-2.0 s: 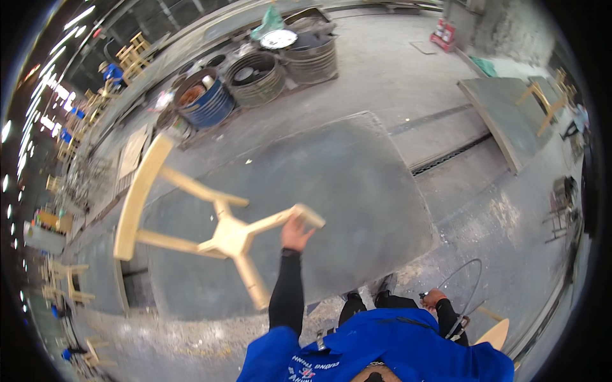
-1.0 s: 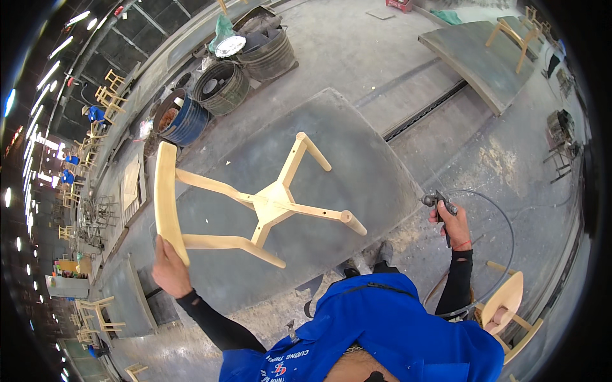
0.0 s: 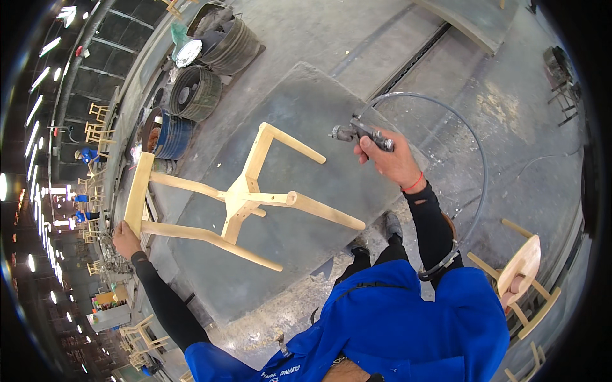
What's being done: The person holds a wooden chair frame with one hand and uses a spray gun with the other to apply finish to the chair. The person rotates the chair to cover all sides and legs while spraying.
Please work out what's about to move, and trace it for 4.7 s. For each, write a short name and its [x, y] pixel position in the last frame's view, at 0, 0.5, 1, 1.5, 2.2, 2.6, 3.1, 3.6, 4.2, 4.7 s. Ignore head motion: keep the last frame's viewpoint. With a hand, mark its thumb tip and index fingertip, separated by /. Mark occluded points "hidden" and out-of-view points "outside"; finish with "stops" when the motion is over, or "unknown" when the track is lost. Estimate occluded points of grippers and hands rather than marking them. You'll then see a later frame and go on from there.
light wooden chair frame: [242, 198] [245, 195] [246, 188] [248, 185] [252, 184] [251, 180] [250, 175] [247, 172] [247, 179] [244, 184]
metal spray gun with hose: [361, 134] [383, 141] [351, 166] [377, 169] [413, 140] [452, 207] [466, 254] [418, 281] [399, 295] [367, 299]
left hand: [123, 222]/[121, 222] [124, 225]/[122, 225] [124, 210]/[122, 212] [125, 207]/[123, 209] [128, 213]/[126, 213] [125, 203]/[123, 203] [124, 188]/[121, 182] [130, 170]/[128, 163] [127, 167]/[134, 168] [126, 173]/[136, 174]
right hand: [362, 141]/[356, 142] [373, 144]/[380, 153] [353, 181]/[350, 158] [371, 176]/[372, 159] [416, 151]/[410, 137] [459, 224]/[448, 199] [460, 264]/[465, 249] [410, 289]/[423, 270] [389, 311]/[403, 286] [366, 318]/[370, 289]

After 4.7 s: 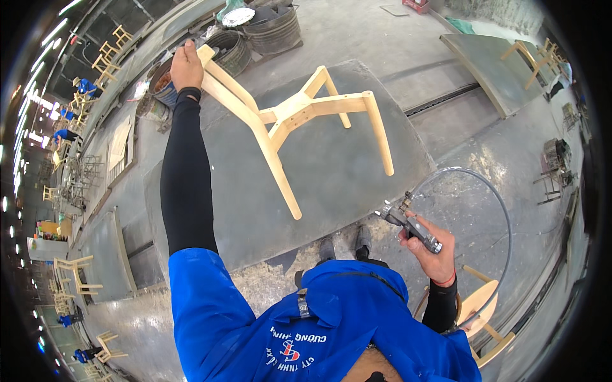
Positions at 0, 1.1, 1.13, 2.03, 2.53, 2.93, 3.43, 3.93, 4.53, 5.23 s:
light wooden chair frame: [290, 112] [290, 108] [291, 107] [318, 87] [318, 103] [313, 106] [309, 109] [306, 107] [291, 113] [290, 114]
metal spray gun with hose: [407, 223] [390, 195] [387, 190] [371, 174] [345, 170] [339, 184] [361, 168] [382, 186] [344, 264] [330, 272]
left hand: [190, 41]/[190, 53] [189, 53]/[198, 60] [189, 53]/[198, 60] [188, 56]/[193, 60] [181, 43]/[182, 49] [183, 40]/[183, 47] [187, 38]/[185, 44] [201, 36]/[199, 43] [202, 34]/[215, 36] [222, 36]/[223, 37]
right hand: [406, 242]/[408, 216] [390, 220]/[393, 182] [386, 213]/[388, 178] [367, 184]/[369, 166] [341, 175]/[344, 166] [331, 185]/[335, 180] [356, 170]/[365, 160] [375, 195]/[386, 178] [342, 280]/[347, 256] [325, 282]/[328, 261]

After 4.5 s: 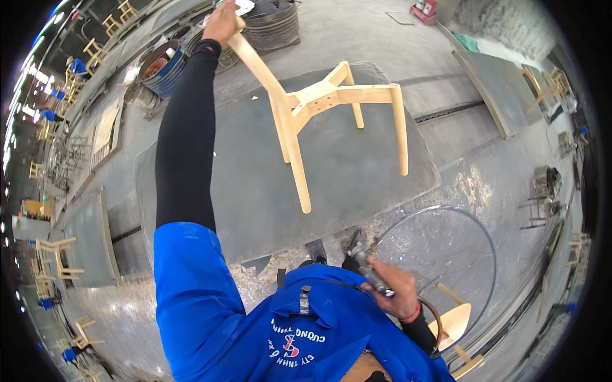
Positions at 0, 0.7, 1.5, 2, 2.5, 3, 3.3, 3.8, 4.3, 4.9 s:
light wooden chair frame: [316, 97] [323, 98] [322, 100] [322, 100] [344, 132] [327, 129] [331, 127] [336, 125] stops
metal spray gun with hose: [368, 270] [346, 278] [369, 252] [385, 235] [407, 256] [413, 254] [407, 244] [432, 212] [462, 152] [436, 247]
left hand: [224, 1]/[236, 7] [246, 7]/[245, 9] [248, 8]/[251, 12] [246, 9]/[249, 15] [314, 136]/[310, 133] [209, 93]/[221, 80] [208, 94]/[219, 82] [199, 158]/[211, 156] [260, 235]/[262, 239] [294, 198]/[288, 200]
right hand: [364, 287]/[372, 261] [340, 288]/[345, 265] [351, 280]/[378, 241] [363, 268]/[395, 221] [400, 269]/[408, 247] [406, 287]/[416, 240] [401, 262]/[408, 229] [429, 246]/[433, 197] [460, 170]/[462, 140] [432, 246]/[427, 254]

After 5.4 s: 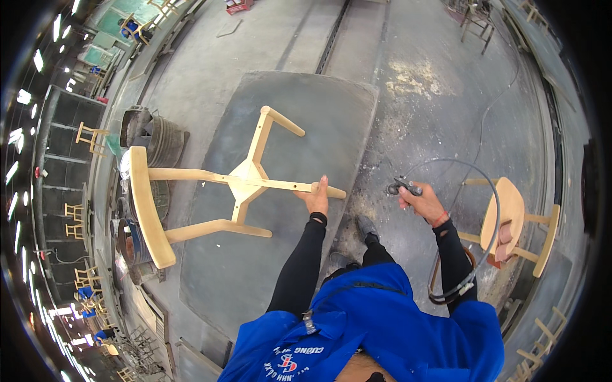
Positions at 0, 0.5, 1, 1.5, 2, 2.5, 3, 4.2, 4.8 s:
light wooden chair frame: [247, 180] [228, 206] [196, 220] [195, 218] [198, 212] [198, 211] [196, 220] [196, 198] [197, 196]
metal spray gun with hose: [404, 186] [392, 169] [313, 239] [330, 220] [392, 171] [370, 157] [366, 217] [267, 196] [268, 168]
left hand: [323, 179]/[293, 189] [285, 247]/[278, 244] [210, 270]/[206, 266] [206, 267]/[206, 259] [202, 264]/[200, 258] [199, 264]/[199, 259] [198, 258]/[197, 256] [198, 249]/[196, 250] [199, 248]/[197, 250]
right hand: [401, 188]/[402, 198] [395, 174]/[386, 169] [322, 255]/[305, 233] [334, 238]/[327, 207] [390, 179]/[387, 173] [372, 167]/[364, 152] [369, 224]/[362, 214] [267, 204]/[265, 198] [267, 176]/[264, 163]

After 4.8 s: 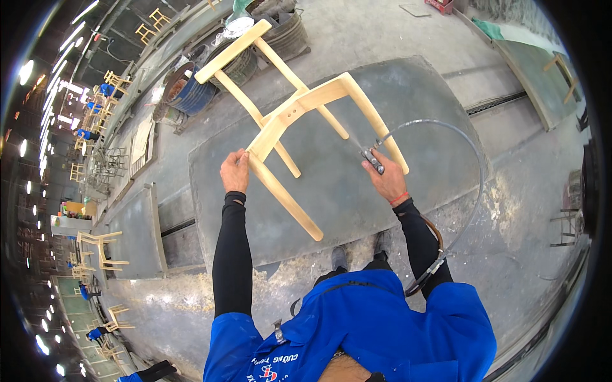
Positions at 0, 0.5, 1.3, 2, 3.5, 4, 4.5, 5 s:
light wooden chair frame: [287, 112] [288, 110] [317, 121] [327, 123] [338, 133] [314, 133] [310, 129] [309, 126]
metal spray gun with hose: [371, 159] [386, 166] [419, 123] [405, 159] [479, 178] [471, 188] [423, 267] [404, 250]
left hand: [246, 154]/[242, 152] [250, 153]/[244, 153] [309, 193]/[297, 188] [325, 198]/[310, 186] [314, 208]/[304, 191] [257, 186]/[255, 172] [253, 175]/[248, 162] [263, 186]/[245, 168]
right hand: [364, 163]/[371, 150] [382, 175]/[388, 159] [417, 135]/[416, 115] [403, 168]/[402, 150] [477, 195]/[483, 165] [473, 205]/[472, 181] [422, 280]/[423, 257] [398, 250]/[398, 252]

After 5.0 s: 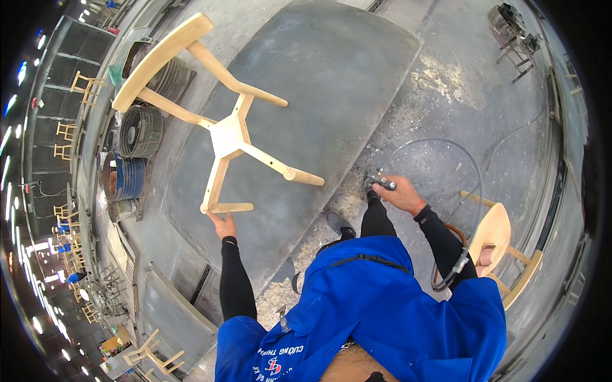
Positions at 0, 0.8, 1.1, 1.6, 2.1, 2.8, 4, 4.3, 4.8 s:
light wooden chair frame: [229, 137] [230, 135] [230, 135] [228, 143] [221, 139] [227, 132] [228, 123] [228, 121] [231, 117]
metal spray gun with hose: [381, 182] [376, 129] [405, 103] [386, 117] [397, 118] [434, 114] [330, 127] [303, 145] [319, 159]
left hand: [229, 214]/[204, 210] [292, 178]/[281, 180] [294, 176]/[286, 179] [236, 222]/[223, 222] [203, 231]/[210, 215] [211, 214]/[212, 208] [212, 201]/[213, 196] [210, 202]/[212, 196] [210, 195]/[214, 190]
right hand: [374, 186]/[376, 188] [371, 134]/[377, 140] [406, 104]/[398, 109] [397, 128]/[378, 114] [408, 130]/[389, 112] [432, 119]/[426, 109] [329, 134]/[325, 120] [303, 153]/[295, 149] [315, 166]/[316, 166]

